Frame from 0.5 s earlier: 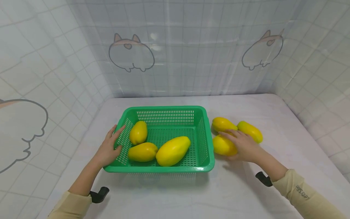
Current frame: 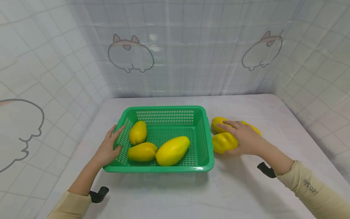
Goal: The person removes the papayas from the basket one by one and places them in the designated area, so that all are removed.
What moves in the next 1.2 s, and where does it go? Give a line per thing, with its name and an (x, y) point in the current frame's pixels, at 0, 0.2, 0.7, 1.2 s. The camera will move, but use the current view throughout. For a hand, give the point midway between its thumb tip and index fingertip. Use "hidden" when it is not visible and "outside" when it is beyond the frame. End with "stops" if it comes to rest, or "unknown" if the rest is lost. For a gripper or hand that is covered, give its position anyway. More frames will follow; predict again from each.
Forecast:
right hand: (218, 139) (215, 136) (205, 129) (184, 123)

